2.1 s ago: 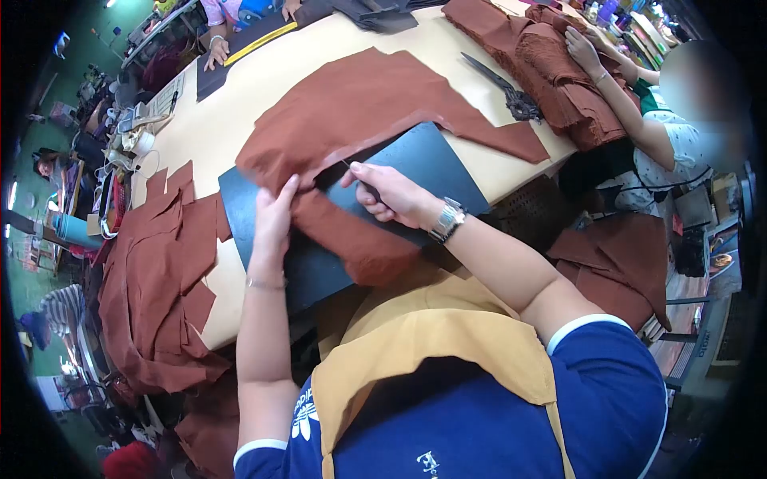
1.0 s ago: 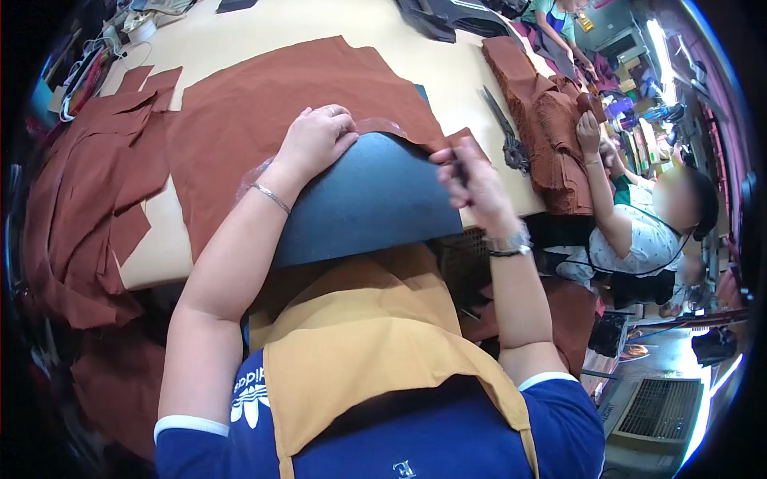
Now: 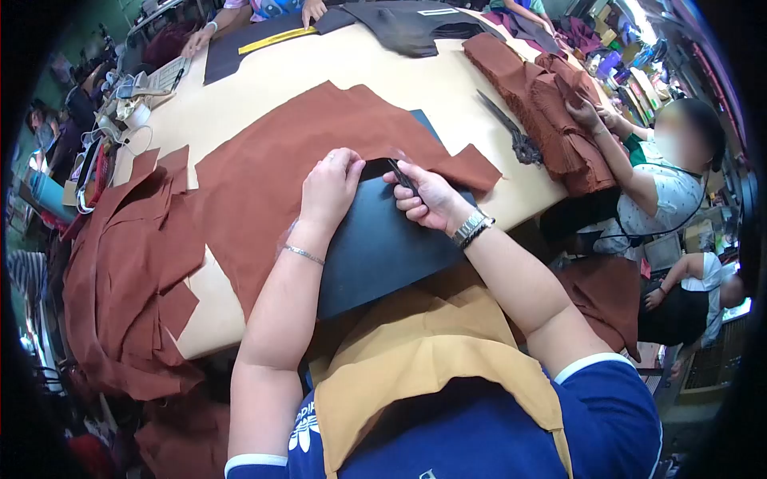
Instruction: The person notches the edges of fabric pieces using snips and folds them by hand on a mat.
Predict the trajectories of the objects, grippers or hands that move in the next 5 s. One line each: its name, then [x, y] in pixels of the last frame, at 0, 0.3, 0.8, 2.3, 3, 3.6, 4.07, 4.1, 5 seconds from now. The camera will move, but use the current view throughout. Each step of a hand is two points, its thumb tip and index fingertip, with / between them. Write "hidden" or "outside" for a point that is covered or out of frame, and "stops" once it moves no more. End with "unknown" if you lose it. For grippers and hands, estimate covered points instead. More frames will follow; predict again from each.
rust-brown fabric piece: [285, 150] [285, 152] [282, 155] [297, 139] [307, 188] [270, 241] [299, 216] [298, 217] [279, 203]
small black thread snips: [403, 177] [402, 174] [401, 174] [421, 185] [501, 147] stops
left hand: [360, 163]/[355, 162] [361, 160]/[355, 161] [359, 161]/[352, 158] [353, 190]/[354, 183] [323, 202]/[299, 152] [386, 240]/[375, 201] [412, 202]/[390, 180] [412, 202]/[390, 180] [379, 187]/[381, 184]
right hand: [402, 161]/[389, 180] [400, 158]/[388, 174] [398, 158]/[386, 175] [426, 168]/[416, 190] [420, 207]/[427, 170] [456, 204]/[449, 182] [427, 181]/[410, 160] [422, 188]/[404, 167] [422, 180]/[410, 176]

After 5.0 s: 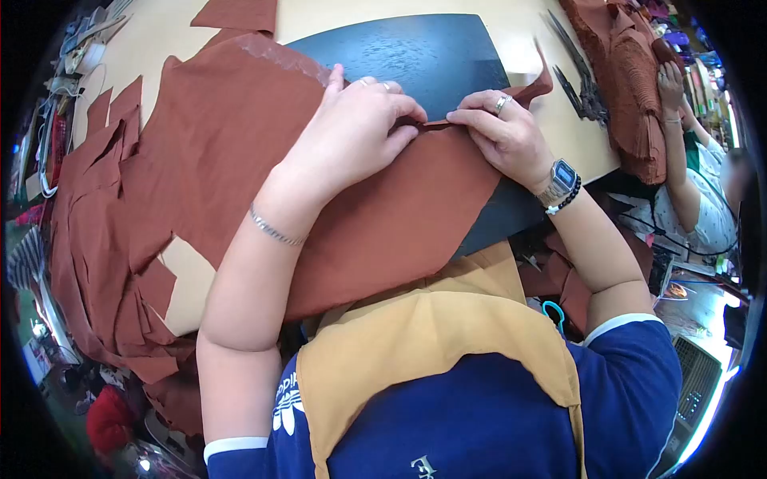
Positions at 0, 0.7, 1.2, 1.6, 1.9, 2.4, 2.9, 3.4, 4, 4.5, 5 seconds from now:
rust-brown fabric piece: [254, 150] [367, 198] [259, 176] [264, 189] [324, 225] [311, 174] [317, 171] [317, 178] [313, 183] [380, 214] [363, 209]
left hand: [408, 127]/[411, 120] [391, 125]/[408, 121] [396, 128]/[401, 114] [412, 143]/[412, 135] [394, 141]/[409, 133] [454, 137]/[440, 110] [456, 117]/[443, 116] [471, 121]/[457, 117] [449, 137]/[446, 119] [436, 139]/[438, 131] [414, 140]/[438, 136]
right hand: [472, 123]/[457, 116] [476, 141]/[457, 122] [509, 78]/[496, 66] [483, 128]/[468, 118] [493, 134]/[473, 128] [507, 108]/[510, 94] [484, 152]/[491, 147] [483, 140]/[490, 136] [491, 126]/[481, 117] [497, 132]/[482, 128] [488, 149]/[471, 128]

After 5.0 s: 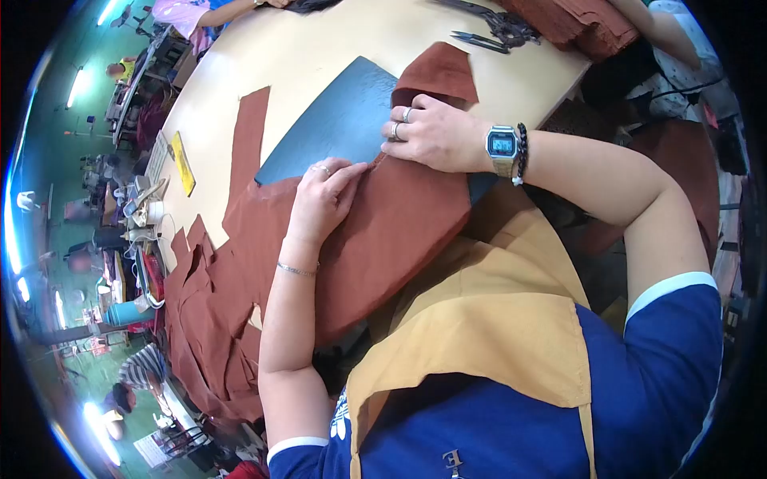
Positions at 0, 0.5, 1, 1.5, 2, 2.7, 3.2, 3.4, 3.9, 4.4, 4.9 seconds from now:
rust-brown fabric piece: [338, 239] [323, 247] [317, 251] [343, 244] [399, 195] [389, 221] [384, 237] [386, 231] [382, 258] [368, 273] [364, 281]
left hand: [354, 178]/[365, 165] [330, 184]/[338, 176] [316, 183]/[325, 175] [291, 242]/[275, 221] [406, 247]/[361, 207] [331, 230]/[328, 218] [332, 231]/[328, 220] [332, 229]/[328, 219] [330, 258]/[326, 248] [317, 274]/[318, 262] [312, 285]/[318, 275]
right hand: [407, 148]/[385, 144] [398, 169]/[372, 158] [378, 170]/[345, 166] [434, 173]/[432, 152] [364, 133]/[344, 119] [358, 165]/[331, 158] [369, 229]/[330, 183] [348, 185]/[327, 145] [362, 254]/[330, 220] [364, 277]/[326, 242] [361, 290]/[325, 259]

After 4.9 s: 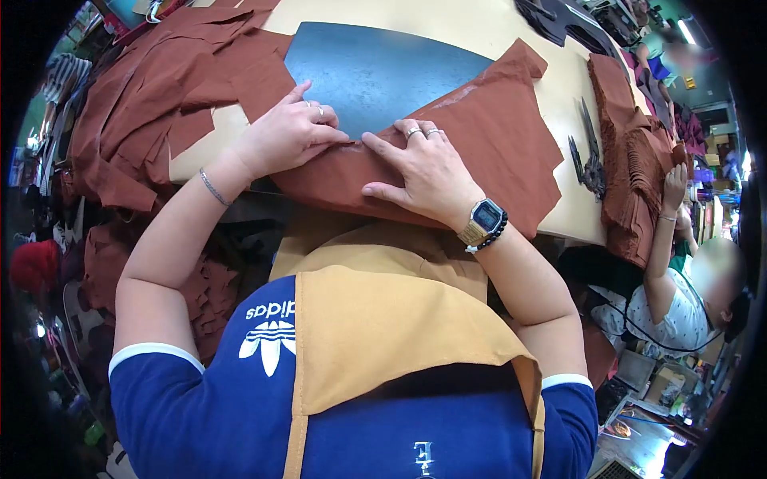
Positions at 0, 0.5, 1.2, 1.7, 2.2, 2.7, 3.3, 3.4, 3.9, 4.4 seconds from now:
rust-brown fabric piece: [366, 186] [359, 184] [413, 170] [236, 148] hidden [134, 282] [122, 272] stops
rust-brown fabric piece: [150, 84] [150, 84] [150, 84] [150, 84] [150, 84] [150, 84] [150, 84] [143, 85] [134, 66] [357, 45]
left hand: [326, 140]/[341, 140] [310, 135]/[320, 134] [297, 201]/[269, 163] [120, 137]/[138, 119] unknown
right hand: [368, 189]/[369, 137] [362, 191]/[360, 137] [412, 202]/[425, 132] [444, 111]/[450, 77] [439, 121]/[442, 102] [435, 123]/[440, 104] [434, 120]/[441, 105] [435, 119]/[442, 104] [443, 113]/[444, 97] [503, 127]/[504, 108]

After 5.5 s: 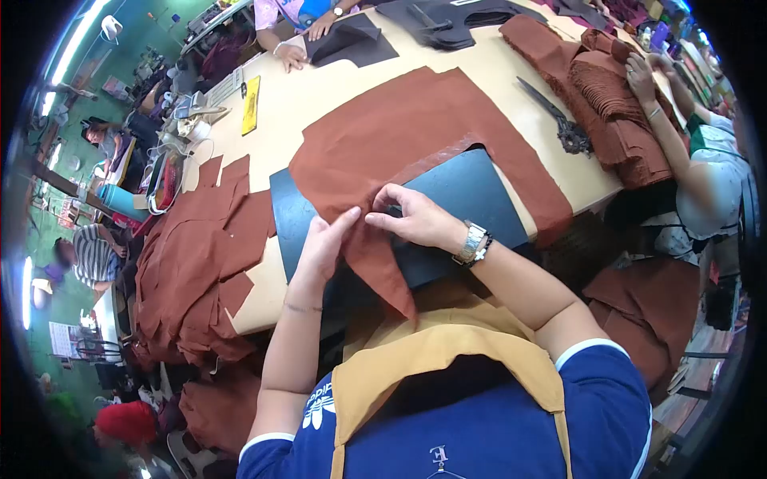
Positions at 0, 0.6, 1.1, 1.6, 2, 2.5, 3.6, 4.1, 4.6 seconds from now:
small black thread snips: hidden [430, 159] [422, 202] [414, 199] [414, 199] [414, 200] [413, 162] [438, 159] [419, 155]
rust-brown fabric piece: [401, 126] [387, 129] [389, 133] [389, 134] [387, 134] [384, 135] [365, 174] [311, 162] [314, 158]
left hand: [350, 208]/[357, 205] [353, 181]/[365, 174] [369, 186]/[369, 169] [370, 185]/[369, 171] [367, 181]/[370, 171] [367, 183]/[371, 174] [319, 252]/[304, 229] [373, 167]/[368, 157] [373, 160]/[373, 158]
right hand: [369, 217]/[378, 209] [414, 160]/[413, 169] [415, 177]/[406, 201] [407, 178]/[395, 199] [411, 182]/[404, 204] [410, 183]/[402, 203] [411, 180]/[421, 164] [436, 143]/[429, 160] [416, 139]/[401, 157]

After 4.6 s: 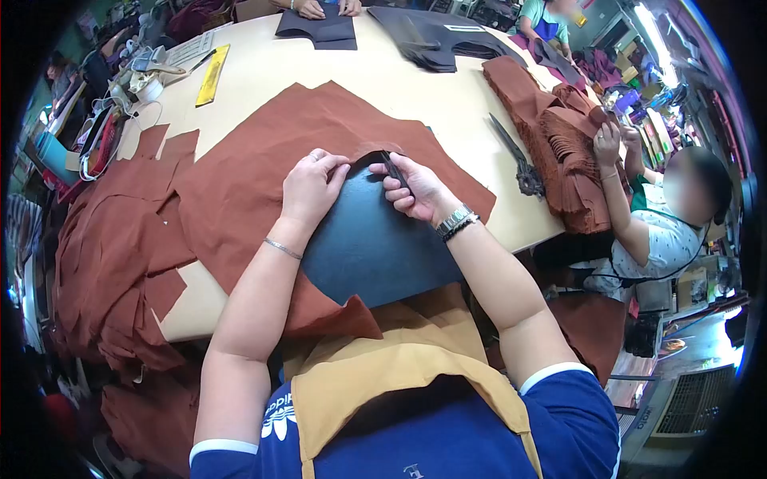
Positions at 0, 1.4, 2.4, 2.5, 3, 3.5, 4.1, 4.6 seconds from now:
small black thread snips: [395, 172] [388, 171] [512, 168] stops
rust-brown fabric piece: [276, 150] [271, 155] [284, 178] [296, 172] [280, 220] [282, 201] [277, 238] [280, 231]
left hand: [345, 167]/[344, 164] [345, 167]/[343, 162] [344, 161]/[305, 124] [346, 179]/[317, 129] [372, 248]/[371, 201] [368, 227]/[370, 158] [401, 229]/[391, 207] [405, 219]/[400, 200]
right hand: [393, 155]/[373, 169] [387, 155]/[373, 170] [402, 225]/[418, 187] [407, 231]/[423, 190] [485, 190]/[480, 181] [428, 203]/[420, 186] [453, 184]/[448, 175] [426, 203]/[415, 197]

